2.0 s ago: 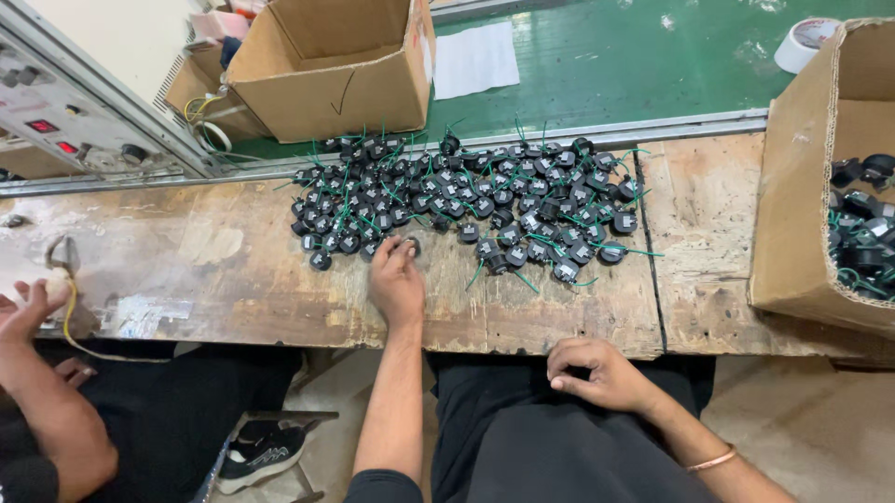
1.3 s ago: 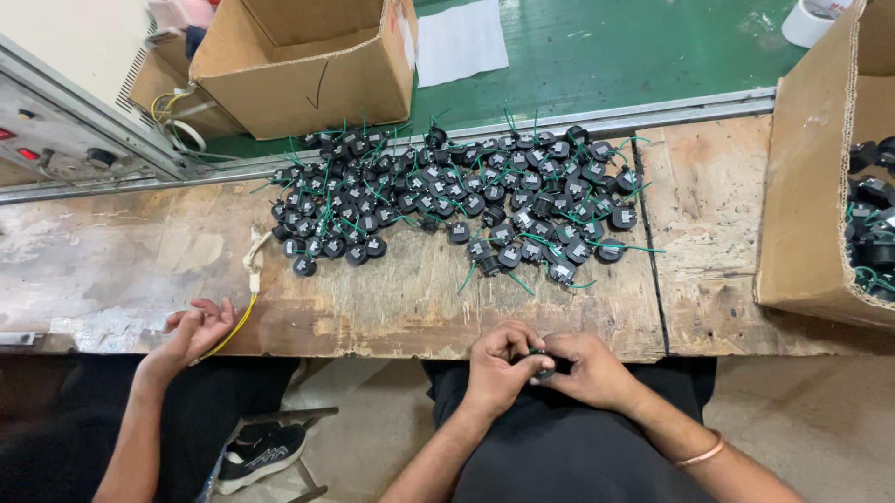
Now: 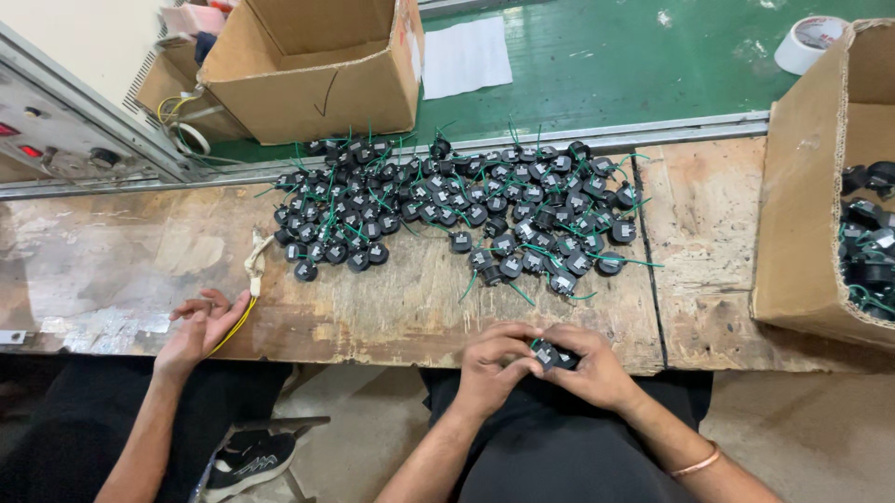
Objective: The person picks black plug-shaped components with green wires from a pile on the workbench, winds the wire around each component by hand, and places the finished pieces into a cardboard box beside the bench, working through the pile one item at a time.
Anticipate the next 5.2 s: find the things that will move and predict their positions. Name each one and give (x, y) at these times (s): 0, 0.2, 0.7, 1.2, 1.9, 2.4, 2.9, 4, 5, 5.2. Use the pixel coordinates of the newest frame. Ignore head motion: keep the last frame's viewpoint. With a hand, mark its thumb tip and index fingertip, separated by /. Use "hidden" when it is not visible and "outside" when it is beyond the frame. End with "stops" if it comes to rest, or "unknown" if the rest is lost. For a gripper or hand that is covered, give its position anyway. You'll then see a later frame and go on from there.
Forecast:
black round component with green wire: (547, 355) (538, 371) (535, 377) (542, 367) (542, 365) (544, 363) (555, 363) (569, 360) (574, 360) (579, 361)
black round component with green wire: (460, 242) (460, 242) (460, 242) (460, 242) (460, 242) (460, 242) (460, 242) (548, 357) hidden hidden
black round component with green wire: (446, 217) (446, 217) (446, 217) (446, 217) (446, 217) (446, 217) (446, 217) (446, 217) (552, 334) (551, 343)
left hand: (539, 361)/(525, 348) (536, 357)/(515, 353) (534, 366)/(515, 353) (195, 310)/(193, 317) (173, 274)/(209, 258) (219, 248)/(276, 243) (307, 335)/(291, 325) (536, 353)/(535, 340) (544, 320)/(539, 311) (546, 349)/(540, 337)
right hand: (541, 374)/(535, 345) (532, 386)/(528, 360) (534, 387)/(528, 363) (533, 388)/(532, 361) (532, 381)/(533, 357) (534, 383)/(533, 357) (542, 383)/(538, 356) (531, 377)/(534, 346) (540, 370)/(538, 321) (540, 372)/(542, 337)

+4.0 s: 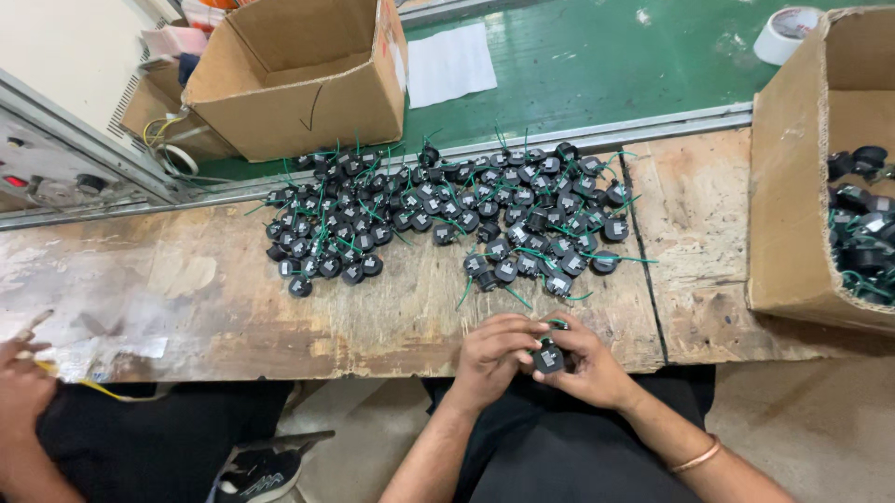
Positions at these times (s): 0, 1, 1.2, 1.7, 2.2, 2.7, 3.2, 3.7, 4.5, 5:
black round component with green wire: (569, 361) (575, 361) (579, 361) (717, 370) hidden hidden hidden hidden hidden hidden
black round component with green wire: (443, 233) (551, 342) (551, 350) (683, 348) hidden hidden hidden hidden hidden hidden
black round component with green wire: (468, 221) (468, 221) (468, 221) (468, 221) (436, 252) (547, 358) (558, 355) (560, 361) (555, 375) (548, 367)
left hand: (536, 356)/(534, 343) (541, 322)/(537, 313) (545, 352)/(539, 339) (444, 266)/(441, 266) (438, 244)/(437, 234) (534, 350)/(527, 344) (448, 303)/(449, 284) (549, 376)/(555, 358) (545, 363)/(547, 362) (538, 370)/(537, 348)
right hand: (532, 379)/(534, 348) (541, 372)/(537, 324) (541, 374)/(541, 339) (676, 350)/(686, 318) (769, 301)/(822, 272) (537, 378)/(534, 345) (539, 369)/(539, 334) (546, 375)/(569, 298) (545, 389)/(553, 316) (536, 386)/(552, 309)

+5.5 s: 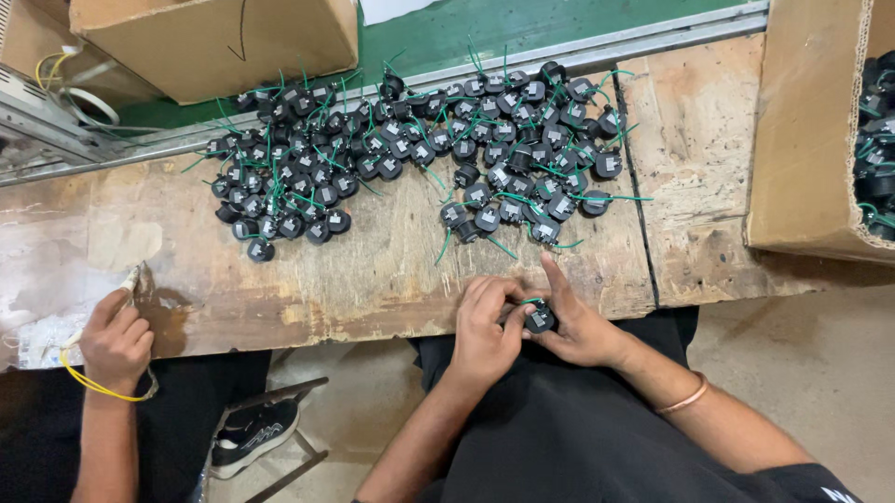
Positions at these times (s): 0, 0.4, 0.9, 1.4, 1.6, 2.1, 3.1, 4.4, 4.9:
black round component with green wire: (454, 215) (454, 215) (454, 215) (454, 215) (454, 215) (532, 295) (547, 303) hidden hidden
black round component with green wire: (467, 231) (467, 231) (467, 231) (467, 231) (467, 231) (467, 231) (444, 243) (530, 315) (570, 301)
black round component with green wire: (487, 219) (487, 219) (487, 219) (487, 219) (487, 219) (487, 219) (487, 219) (487, 219) (469, 246)
left hand: (528, 306)/(519, 293) (518, 322)/(520, 296) (531, 311)/(524, 294) (427, 258)/(434, 241) (442, 238)/(451, 225) (515, 279)/(512, 268) (468, 245)/(451, 227) (520, 289)/(508, 283) (484, 245)/(470, 235)
right hand: (530, 333)/(548, 253) (531, 339)/(542, 259) (532, 331)/(543, 255) (529, 319)/(508, 287) (526, 329)/(506, 306) (519, 318)/(511, 278) (527, 312)/(514, 289) (520, 335)/(521, 305) (530, 308)/(533, 277)

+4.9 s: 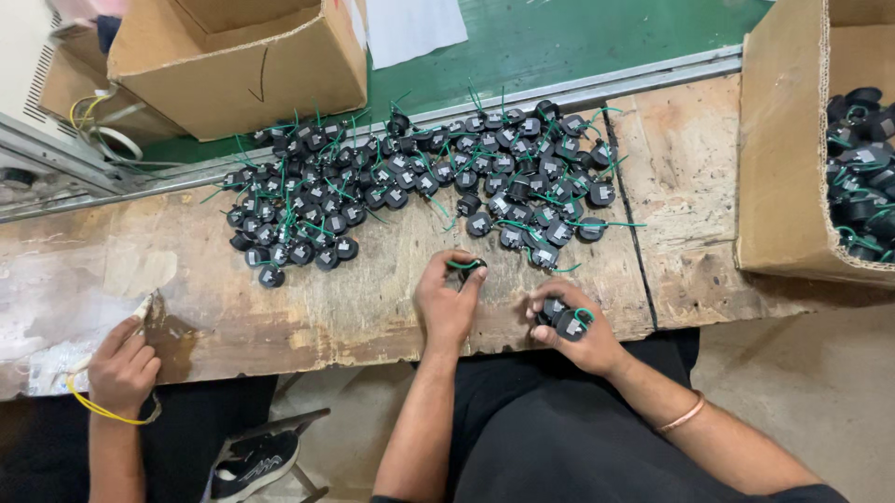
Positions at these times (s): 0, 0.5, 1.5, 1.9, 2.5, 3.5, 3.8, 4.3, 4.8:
black round component with green wire: (471, 271) (529, 326) (539, 337) hidden hidden hidden hidden hidden hidden
black round component with green wire: (480, 224) (480, 224) (480, 224) (506, 264) (544, 321) (558, 313) (558, 310) hidden hidden
black round component with green wire: (499, 205) (499, 205) (499, 205) (499, 205) (499, 205) (459, 245) (542, 303) (552, 320) (555, 305)
black round component with green wire: (510, 238) (510, 238) (510, 238) (510, 238) (510, 238) (510, 238) (510, 238) (510, 238) (517, 293)
left hand: (486, 271)/(472, 262) (518, 319)/(522, 307) (535, 320)/(524, 315) (503, 237)/(507, 207) (538, 309)/(542, 303) (460, 239)/(466, 232) (536, 297)/(537, 290) (536, 290)/(525, 280) (510, 281)/(517, 273)
right hand: (533, 332)/(534, 302) (530, 346)/(524, 311) (540, 354)/(534, 319) (810, 235)/(828, 205) (537, 339)/(530, 303) (537, 328)/(535, 278) (536, 325)/(535, 284) (537, 337)/(534, 297) (537, 336)/(536, 287)

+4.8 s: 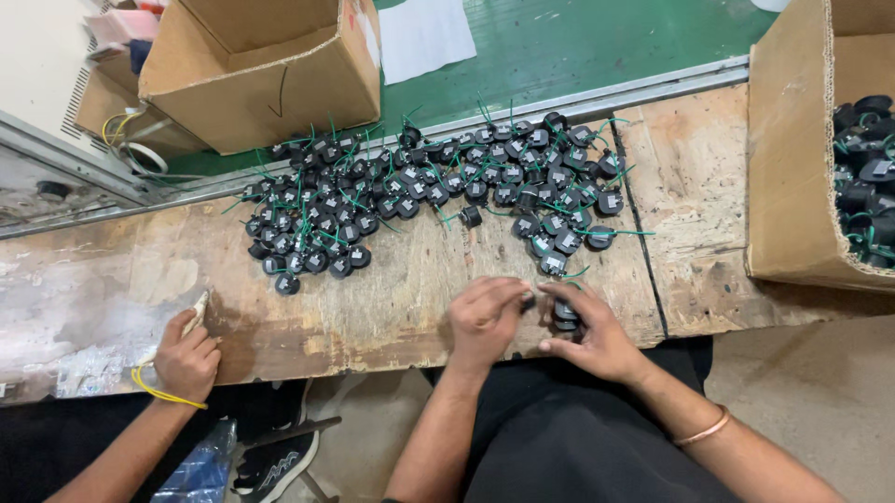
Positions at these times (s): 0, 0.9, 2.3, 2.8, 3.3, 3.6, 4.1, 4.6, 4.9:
black round component with green wire: (526, 300) (581, 331) hidden hidden hidden hidden hidden hidden hidden
black round component with green wire: (526, 226) (523, 218) (615, 279) (585, 296) (583, 297) (586, 308) (599, 296) hidden hidden
black round component with green wire: (552, 263) (552, 263) (524, 295) (562, 308) (562, 311) (563, 310) (576, 310) hidden hidden
black round component with green wire: (541, 245) (541, 245) (541, 245) (541, 245) (541, 245) (541, 245) (541, 245) (548, 248) (538, 297)
left hand: (520, 290)/(527, 281) (516, 238)/(520, 224) (532, 283)/(544, 272) (567, 323)/(554, 311) (559, 306)/(544, 299) (566, 295)/(557, 288) (564, 280)/(564, 264) (556, 265)/(555, 226) (529, 276)/(535, 267)
right hand: (547, 344)/(546, 296) (558, 346)/(573, 320) (609, 296)/(601, 262) (568, 314)/(569, 278) (561, 312)/(570, 286) (569, 317)/(577, 283) (595, 311)/(590, 270) (869, 196)/(874, 197) (632, 305)/(651, 254)

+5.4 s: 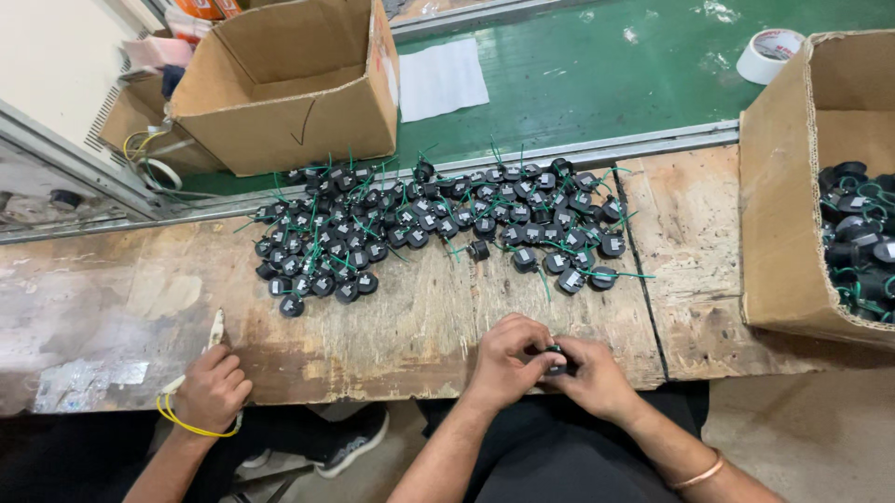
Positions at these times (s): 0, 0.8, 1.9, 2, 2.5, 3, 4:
black round component with green wire: (555, 361) (574, 342) hidden hidden hidden hidden hidden
black round component with green wire: (524, 260) (496, 289) (561, 352) (570, 346) hidden hidden hidden
black round component with green wire: (477, 250) (477, 250) (477, 250) (480, 250) (515, 300) (559, 362) (600, 350)
black round component with green wire: (447, 226) (447, 226) (447, 226) (447, 226) (447, 226) (447, 226) (451, 249)
left hand: (557, 358)/(542, 346) (513, 290)/(504, 280) (524, 300)/(511, 291) (505, 272)/(493, 252) (552, 355)/(568, 336) (549, 351)/(553, 340) (450, 244)/(452, 234)
right hand: (540, 374)/(542, 353) (554, 352)/(552, 302) (549, 363)/(547, 326) (551, 356)/(546, 315) (551, 355)/(537, 321) (549, 379)/(534, 344) (562, 355)/(558, 330)

